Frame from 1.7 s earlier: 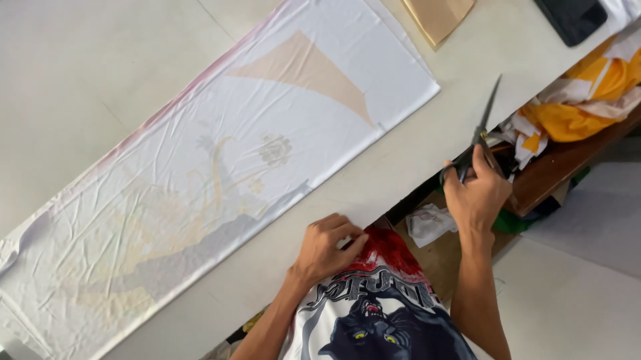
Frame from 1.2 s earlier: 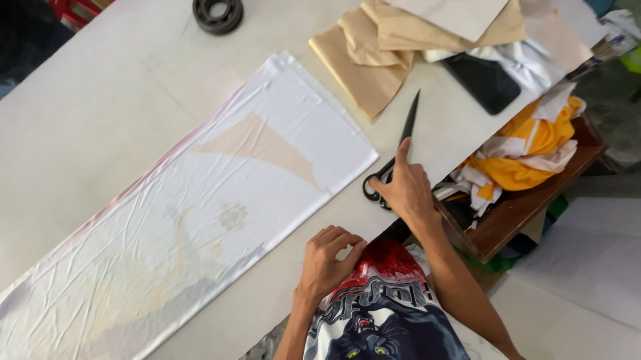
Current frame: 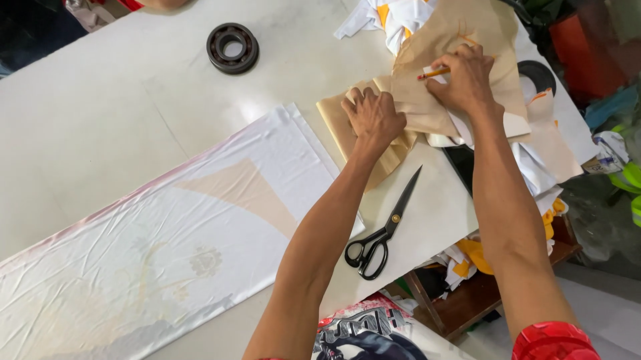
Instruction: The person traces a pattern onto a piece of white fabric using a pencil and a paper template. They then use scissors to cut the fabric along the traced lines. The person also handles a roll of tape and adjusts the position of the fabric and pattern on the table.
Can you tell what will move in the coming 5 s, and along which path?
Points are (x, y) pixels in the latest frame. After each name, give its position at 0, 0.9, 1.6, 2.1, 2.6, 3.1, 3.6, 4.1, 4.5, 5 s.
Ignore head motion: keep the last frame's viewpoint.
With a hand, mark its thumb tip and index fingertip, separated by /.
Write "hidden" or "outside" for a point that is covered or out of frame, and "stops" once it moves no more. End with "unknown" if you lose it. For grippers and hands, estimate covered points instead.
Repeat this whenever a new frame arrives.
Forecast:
brown paper template marked LF: (456, 65) (442, 89) (85, 312) (86, 328) (128, 308) (137, 310) (160, 297) (162, 294) (162, 289) (164, 287)
white card pattern piece: (471, 122) (483, 132) (429, 168) hidden hidden hidden hidden hidden hidden hidden
left hand: (390, 119)/(386, 117) (412, 25)/(409, 24) outside outside (17, 337)/outside (34, 340)/(15, 330) (59, 323)/(54, 326) (53, 327)/(60, 325) (46, 321)/(55, 327) (53, 315)/(58, 321)
right hand: (429, 83)/(431, 70) (474, 76)/(460, 45) (189, 181)/(173, 153) (218, 243)/(229, 230) (248, 223)/(263, 235) (263, 234)/(267, 235) (281, 236)/(290, 236) (285, 234)/(293, 232) stops

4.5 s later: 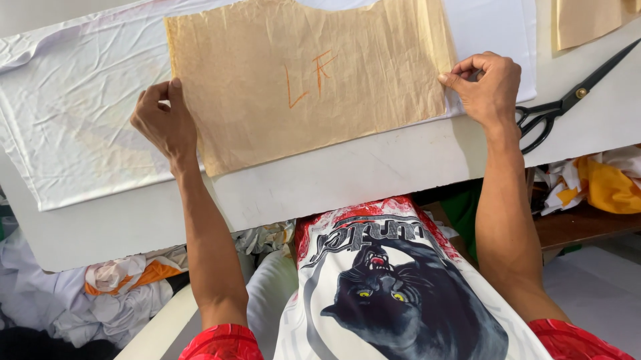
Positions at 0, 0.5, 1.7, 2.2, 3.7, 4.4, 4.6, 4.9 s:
left hand: (175, 81)/(180, 93) (181, 78)/(182, 89) (186, 79)/(186, 90) (185, 76)/(185, 89) (190, 72)/(187, 82) (188, 73)/(187, 83) (187, 75)/(185, 82) (186, 73)/(187, 87)
right hand: (439, 76)/(451, 76) (439, 77)/(452, 77) (440, 80)/(445, 52) (441, 79)/(453, 52) (444, 110)/(452, 115) (418, 102)/(429, 78) stops

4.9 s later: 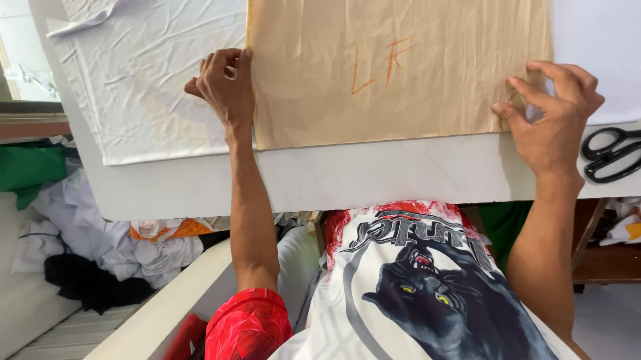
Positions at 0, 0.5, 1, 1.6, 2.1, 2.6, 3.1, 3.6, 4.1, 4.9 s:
dark metal ring bearing: hidden hidden hidden outside outside (391, 79) (377, 76) (372, 75) stops
left hand: (248, 50)/(247, 64) (253, 51)/(242, 54) outside outside outside (407, 110)/(405, 47) (400, 109)/(388, 44) (344, 80)/(321, 43) (247, 106)/(240, 108) (450, 175)/(458, 171)
right hand: (490, 107)/(509, 83) (496, 107)/(509, 84) (493, 112)/(505, 87) (499, 105)/(509, 84) (492, 111)/(503, 87) (492, 114)/(499, 93) (493, 114)/(499, 93) (492, 112)/(503, 93) (493, 110)/(504, 90) (565, 208)/(580, 198)

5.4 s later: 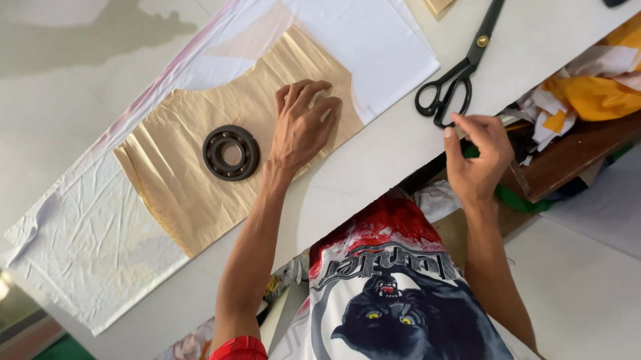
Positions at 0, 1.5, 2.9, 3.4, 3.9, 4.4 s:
black tailor's scissors: (481, 44) (442, 91) (393, 243) (394, 253) (378, 254) (338, 253)
brown paper template marked LF: (240, 138) (240, 138) (249, 145) (246, 143) (220, 163) (192, 184)
left hand: (336, 111)/(338, 105) (340, 98)/(353, 101) (338, 90)/(347, 93) (331, 77)/(336, 79) (279, 100)/(286, 102) (260, 142)/(252, 130)
right hand: (450, 127)/(453, 114) (431, 92)/(451, 105) (367, 291)/(391, 258) (369, 304)/(393, 270) (355, 306)/(379, 271) (315, 307)/(340, 270)

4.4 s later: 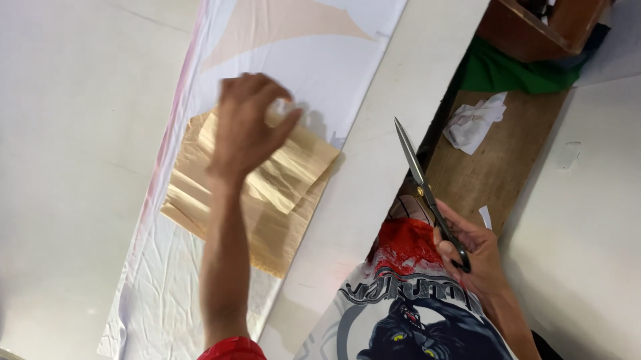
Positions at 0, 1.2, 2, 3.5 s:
black tailor's scissors: (425, 192) (409, 169) (418, 169) (416, 172)
brown paper template marked LF: (252, 195) (236, 162) stops
left hand: (299, 109)/(287, 100) (324, 110)/(307, 91) stops
right hand: (440, 248)/(440, 203) (432, 213)/(427, 177) (441, 216)/(436, 176) (437, 217)/(432, 177)

